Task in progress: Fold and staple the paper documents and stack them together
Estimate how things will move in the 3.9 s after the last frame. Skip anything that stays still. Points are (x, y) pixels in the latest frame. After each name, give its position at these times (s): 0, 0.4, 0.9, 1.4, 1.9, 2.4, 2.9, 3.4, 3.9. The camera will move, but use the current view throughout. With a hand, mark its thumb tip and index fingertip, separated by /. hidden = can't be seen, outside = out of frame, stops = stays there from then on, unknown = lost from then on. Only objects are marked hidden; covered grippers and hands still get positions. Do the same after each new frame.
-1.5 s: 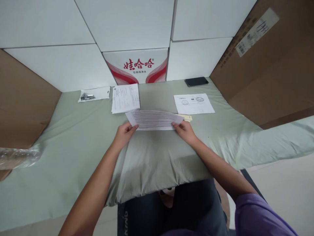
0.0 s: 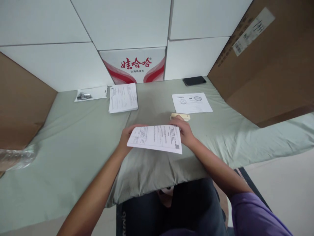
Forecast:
printed paper document set: (156, 138) (160, 141) (161, 137) (148, 137) (150, 143) (151, 135) (147, 127) (152, 119) (153, 124)
right hand: (169, 129)/(167, 128) (170, 131)/(169, 124) (173, 127)/(172, 125) (167, 136)/(160, 133) (163, 128)/(162, 129) (166, 128)/(164, 130) (173, 130)/(176, 112) (172, 123)/(168, 124) (169, 125)/(166, 125)

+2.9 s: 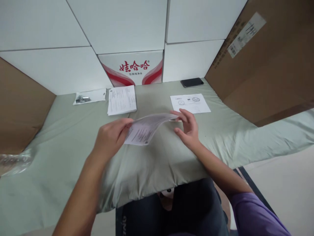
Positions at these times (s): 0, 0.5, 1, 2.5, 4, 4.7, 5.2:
printed paper document set: (146, 128) (151, 120) (152, 125) (149, 121) (144, 119) stops
cream stapler: (179, 117) (179, 117) (179, 117) (179, 117) (175, 120) stops
left hand: (133, 127)/(137, 125) (129, 126)/(126, 116) (136, 128)/(134, 124) (137, 128)/(138, 128) stops
right hand: (172, 130)/(175, 112) (171, 124)/(167, 124) (168, 126)/(166, 125) (167, 126)/(163, 126) (172, 122)/(168, 118) (171, 110)/(167, 109) (173, 108)/(168, 104)

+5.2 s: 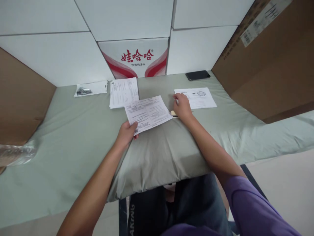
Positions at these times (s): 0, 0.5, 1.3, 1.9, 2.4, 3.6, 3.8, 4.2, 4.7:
printed paper document set: (148, 114) (147, 114) (147, 115) (147, 114) (147, 114) (129, 104) (131, 98) (144, 107) (156, 111)
cream stapler: (179, 114) (178, 114) (178, 114) (178, 115) (178, 115) (175, 116) (185, 115) stops
left hand: (139, 123)/(140, 124) (139, 123)/(140, 124) (139, 123)/(140, 124) (138, 123)/(140, 124) (138, 123)/(140, 124) (125, 118)/(125, 120) (127, 116)/(128, 117) (123, 119)/(127, 114) (149, 114)/(147, 112)
right hand: (177, 102)/(172, 98) (175, 102)/(171, 99) (174, 103)/(171, 100) (172, 104)/(169, 103) (173, 105)/(169, 104) (168, 105)/(170, 112) (157, 111)/(158, 116) (159, 109)/(160, 116) (189, 128)/(180, 128)

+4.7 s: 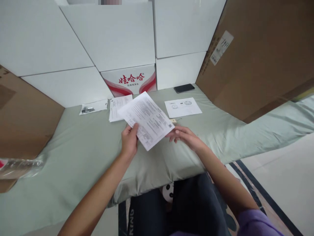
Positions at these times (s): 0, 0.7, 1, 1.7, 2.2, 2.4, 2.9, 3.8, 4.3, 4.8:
printed paper document set: (146, 120) (186, 101) (184, 103) (183, 105) (187, 103) (188, 103) (186, 104) (184, 105) (183, 106) (182, 107)
cream stapler: (172, 121) (172, 121) (161, 116) (159, 116) (154, 115) stops
left hand: (140, 123)/(140, 122) (172, 109)/(171, 112) (164, 119)/(161, 114) (158, 121)/(156, 117) (172, 117)/(170, 114) (175, 117)/(174, 115) (172, 117)/(171, 115) (172, 117)/(171, 114) (172, 117)/(171, 116) (138, 96)/(136, 94)
right hand: (173, 131)/(167, 132) (201, 100)/(202, 103) (198, 101)/(198, 103) (198, 104)/(199, 107) (202, 104)/(202, 106) (202, 103)/(202, 106) (201, 104)/(201, 106) (199, 104)/(200, 108) (197, 108)/(199, 106) (199, 102)/(200, 100)

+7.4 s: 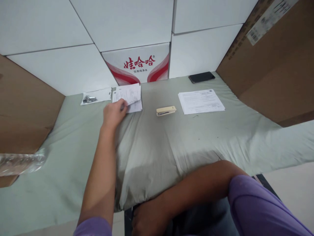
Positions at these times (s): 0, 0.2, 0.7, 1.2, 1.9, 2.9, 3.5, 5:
printed paper document set: (127, 95) (123, 92) (126, 97) (123, 100) (122, 100) (124, 101) (126, 99) (152, 127)
left hand: (126, 107)/(125, 105) (111, 98)/(112, 94) (121, 108)/(123, 108) (128, 111)/(128, 113) (130, 111)/(127, 114) (132, 113)/(134, 113) (129, 108)/(131, 108) (140, 133)/(141, 135)

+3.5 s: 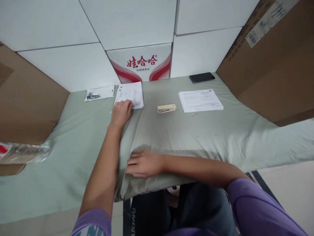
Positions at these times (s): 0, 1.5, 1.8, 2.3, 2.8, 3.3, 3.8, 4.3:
printed paper document set: (129, 96) (153, 122) (153, 127) (152, 127) (152, 136) (149, 135) (148, 133) (150, 122)
left hand: (131, 105)/(133, 105) (141, 128)/(142, 131) (141, 132)/(144, 126) (137, 131)/(143, 124) (130, 120)/(133, 124) (131, 121)/(131, 122) (129, 120)/(127, 115) (136, 124)/(136, 122)
right hand: (130, 176)/(129, 173) (172, 125)/(170, 123) (171, 125)/(171, 126) (173, 123)/(169, 122) (169, 127)/(163, 124) (169, 121)/(166, 108) (168, 120)/(164, 113) (167, 125)/(163, 120)

